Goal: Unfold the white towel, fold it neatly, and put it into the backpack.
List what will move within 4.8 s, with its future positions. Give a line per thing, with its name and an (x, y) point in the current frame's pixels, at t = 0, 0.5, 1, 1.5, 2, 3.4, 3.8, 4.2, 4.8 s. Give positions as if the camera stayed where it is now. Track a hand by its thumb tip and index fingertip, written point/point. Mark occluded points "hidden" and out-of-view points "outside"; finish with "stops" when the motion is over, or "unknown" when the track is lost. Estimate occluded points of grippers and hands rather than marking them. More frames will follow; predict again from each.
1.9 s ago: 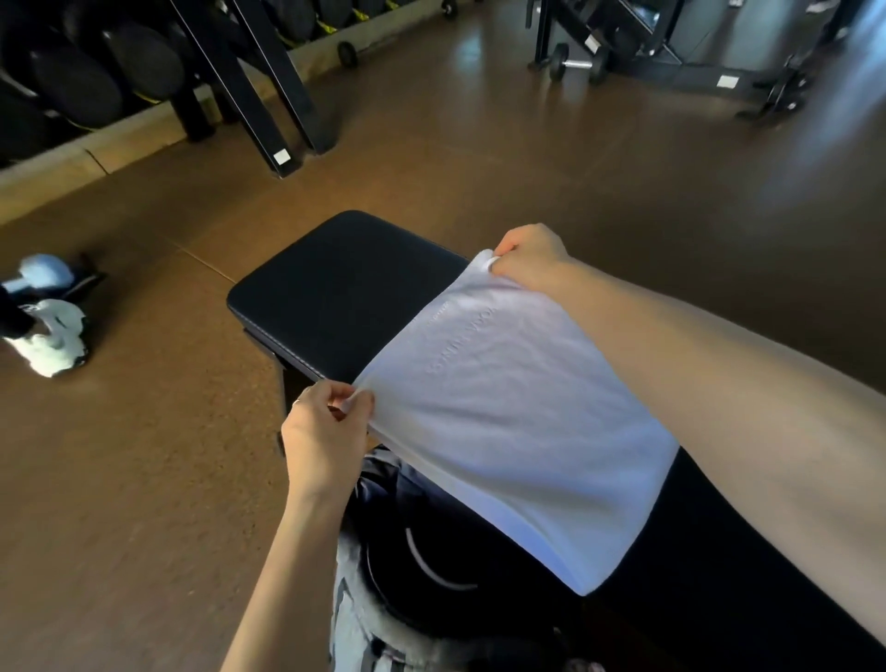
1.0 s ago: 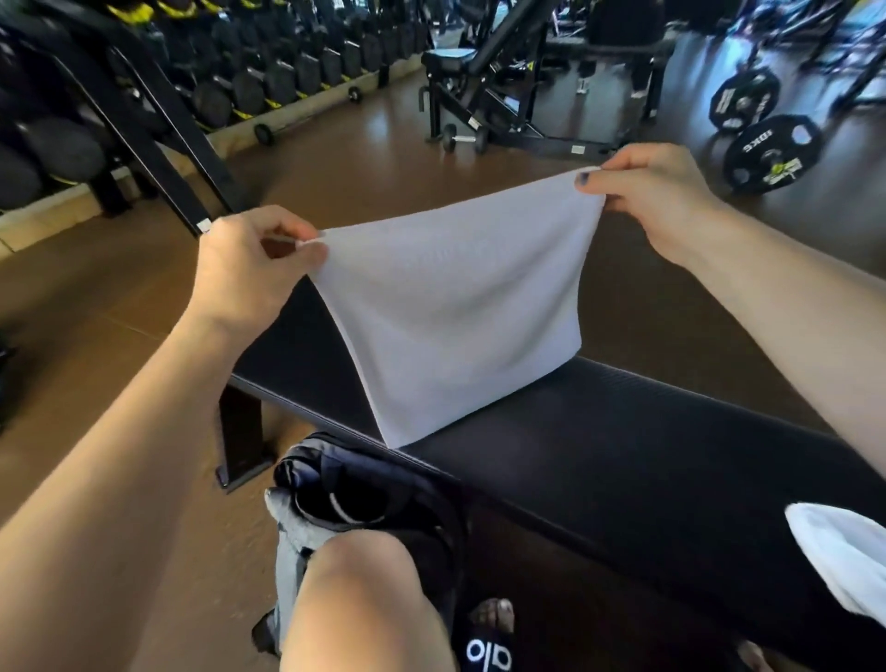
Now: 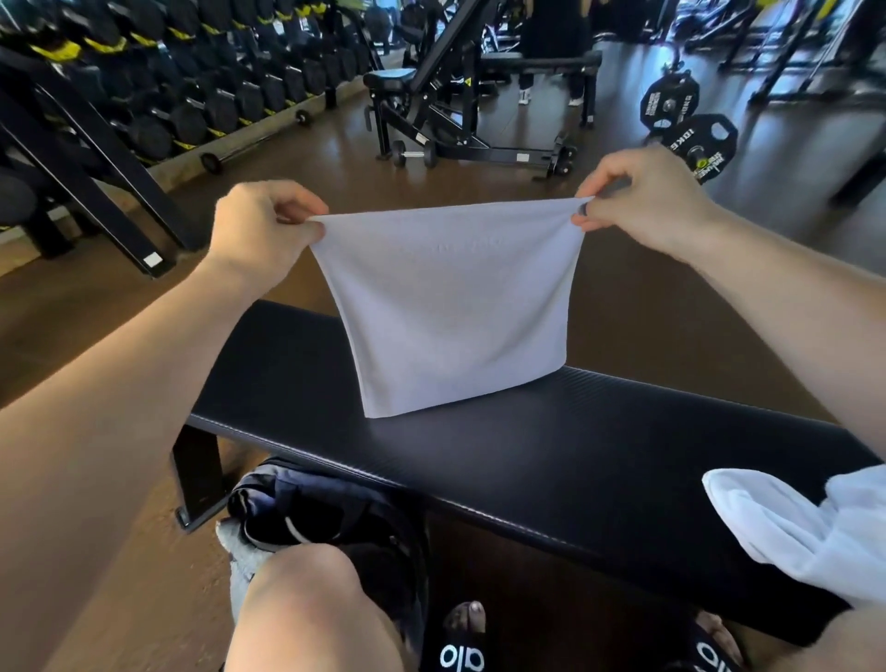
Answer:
small white towel: (454, 302) (523, 257) (516, 424) (514, 439) (512, 445) (510, 421) (465, 427) (448, 430) (443, 429)
left hand: (314, 228)/(324, 213) (401, 227)/(407, 221) (382, 467)/(393, 468) (411, 456)/(433, 429) (470, 374)/(453, 344) (578, 488)/(562, 501) (400, 471)/(403, 488) (371, 475)/(368, 491) (357, 474)/(358, 484)
right hand: (586, 216)/(583, 211) (692, 256)/(679, 251) (625, 510)/(620, 521) (579, 518)/(580, 493) (564, 389)/(586, 364) (612, 334)/(605, 315) (484, 324)/(479, 299) (451, 332)/(449, 339) (449, 328)/(449, 336)

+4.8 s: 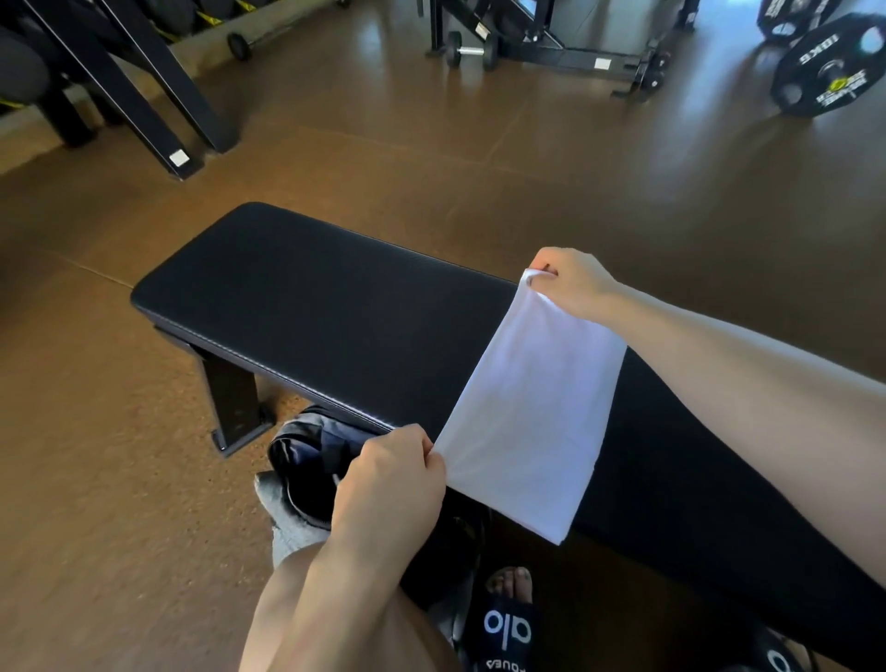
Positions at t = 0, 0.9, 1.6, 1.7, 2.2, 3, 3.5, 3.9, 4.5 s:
small white towel: (534, 405) (527, 405) (538, 407) (539, 410) (550, 405) (566, 385) (561, 383) stops
left hand: (430, 452)/(431, 465) (429, 446)/(425, 444) (438, 454)/(433, 453) (442, 455)/(434, 453) (444, 459)/(438, 452) (489, 394)/(483, 405) (501, 381)/(477, 404) (497, 390)/(471, 417) (494, 399)/(498, 381)
right hand: (540, 274)/(536, 284) (519, 364)/(522, 330) (581, 349)/(587, 322) (581, 357)/(587, 319) (555, 544)/(533, 465) (591, 414)/(588, 441) (604, 409)/(621, 404) (623, 422)/(622, 421) (609, 425)/(612, 422)

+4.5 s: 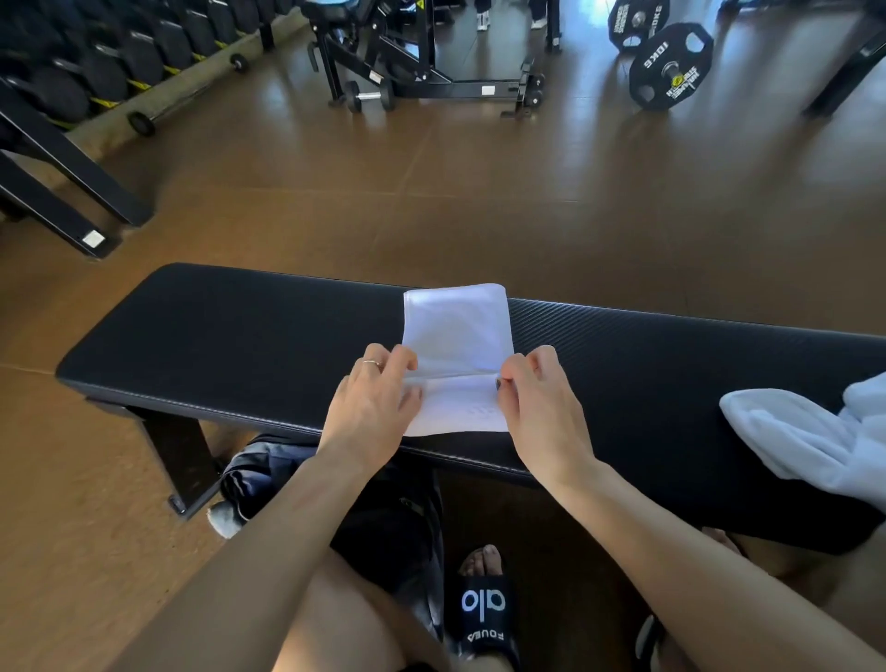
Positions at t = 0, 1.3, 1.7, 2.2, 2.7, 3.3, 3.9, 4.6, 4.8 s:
small white towel: (457, 363) (453, 357) (452, 356) (456, 350) (458, 372) (455, 391) (417, 434) (317, 479) (295, 472)
left hand: (409, 386)/(408, 369) (410, 360)/(405, 362) (410, 362)/(404, 338) (432, 410)/(431, 357) (415, 367)/(415, 362) (419, 379)/(399, 394) (388, 410)/(385, 421) (276, 454)/(287, 439) (247, 445)/(247, 435)
right hand: (506, 385)/(508, 382) (498, 342)/(513, 345) (498, 348)/(507, 341) (503, 398)/(495, 356) (495, 356)/(495, 343) (493, 365)/(496, 374) (463, 423)/(470, 436) (314, 501)/(302, 477) (286, 487)/(297, 478)

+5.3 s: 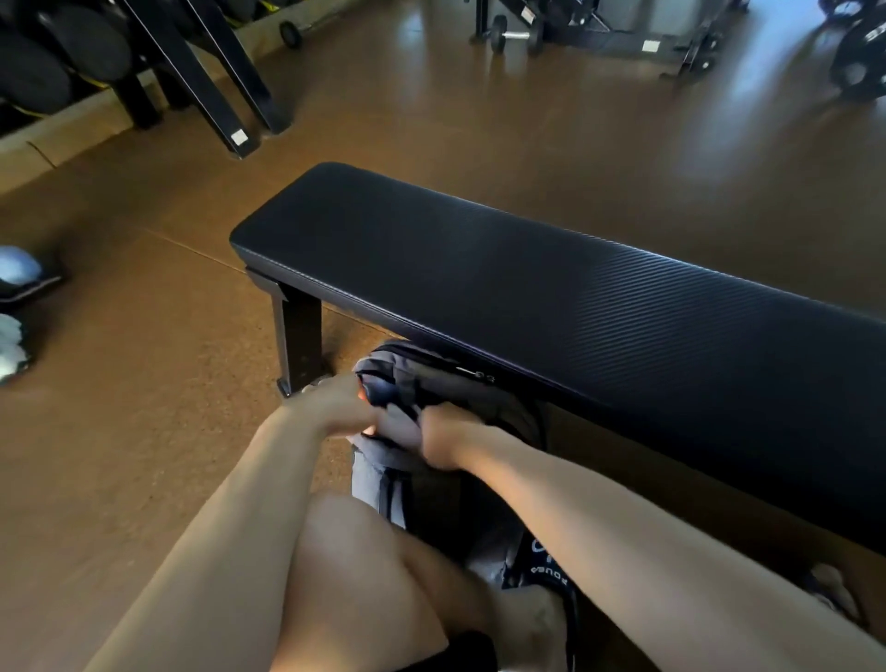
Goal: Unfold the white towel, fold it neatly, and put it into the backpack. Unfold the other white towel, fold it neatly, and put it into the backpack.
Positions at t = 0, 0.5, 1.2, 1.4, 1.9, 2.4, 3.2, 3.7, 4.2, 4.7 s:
left hand: (378, 426)/(361, 414) (421, 339)/(430, 334) outside outside outside (852, 324)/(822, 249) (812, 303)/(770, 290) (850, 319)/(860, 265) (798, 324)/(800, 313) (837, 339)/(819, 329)
right hand: (421, 442)/(425, 424) (426, 445)/(428, 443) outside outside outside outside (856, 354)/(845, 301) outside/(863, 246) outside/(877, 314) outside

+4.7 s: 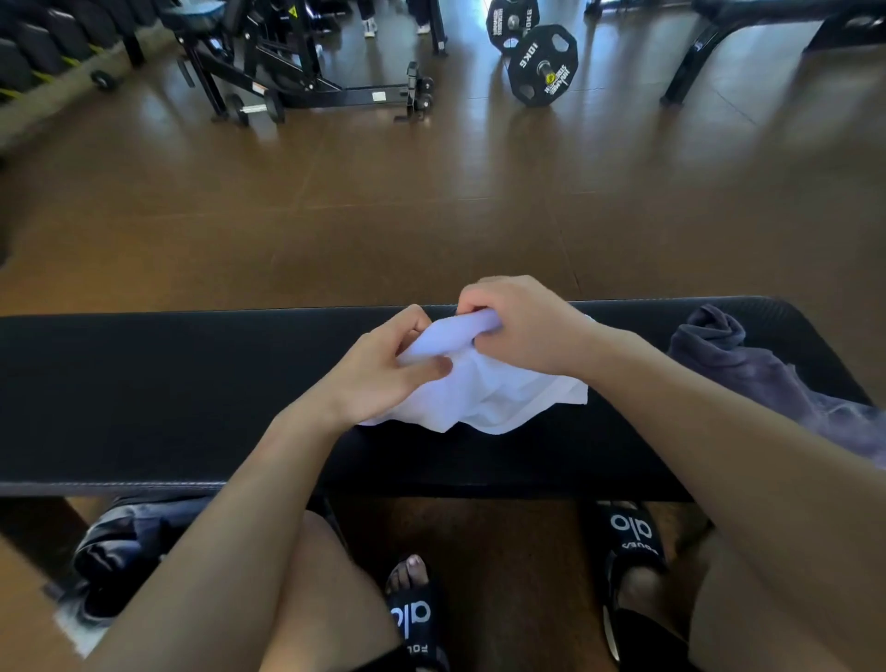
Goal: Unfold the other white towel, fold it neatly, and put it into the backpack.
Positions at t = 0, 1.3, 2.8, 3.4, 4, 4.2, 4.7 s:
long white towel: (468, 381) (432, 382) (364, 379) (379, 382) (370, 390) (375, 389) (383, 385)
left hand: (444, 359)/(430, 357) (358, 336)/(338, 264) (237, 455)/(219, 453) (156, 408)/(135, 401) (106, 424)/(85, 401) (175, 402)/(170, 364) (238, 329)/(230, 307)
right hand: (492, 330)/(477, 336) (477, 329)/(440, 297) (490, 426)/(477, 420) (276, 434)/(266, 377) (258, 420)/(261, 376) (261, 422)/(262, 377) (261, 431)/(260, 380)

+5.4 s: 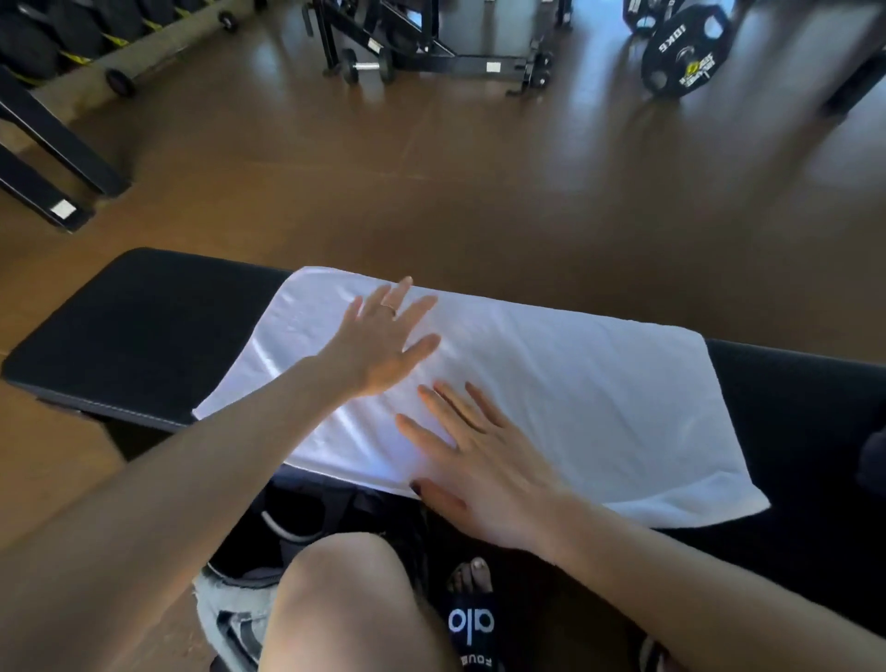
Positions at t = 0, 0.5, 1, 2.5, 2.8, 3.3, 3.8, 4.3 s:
long white towel: (505, 391) (489, 398) (493, 409) (497, 421) (480, 417) (471, 417) (473, 423) (484, 427)
left hand: (434, 333)/(431, 292) (581, 479)/(580, 403) (653, 551)/(680, 457) (492, 362)/(477, 317) (349, 351)/(333, 325) (274, 373)/(264, 341) (325, 338)/(310, 299) (348, 301)/(346, 279)
right hand: (419, 476)/(408, 418) (605, 538)/(577, 510) (758, 545)/(761, 562) (552, 348)/(555, 306) (547, 342)/(553, 302) (447, 366)/(447, 329) (455, 342)/(457, 306) (474, 322)/(472, 291)

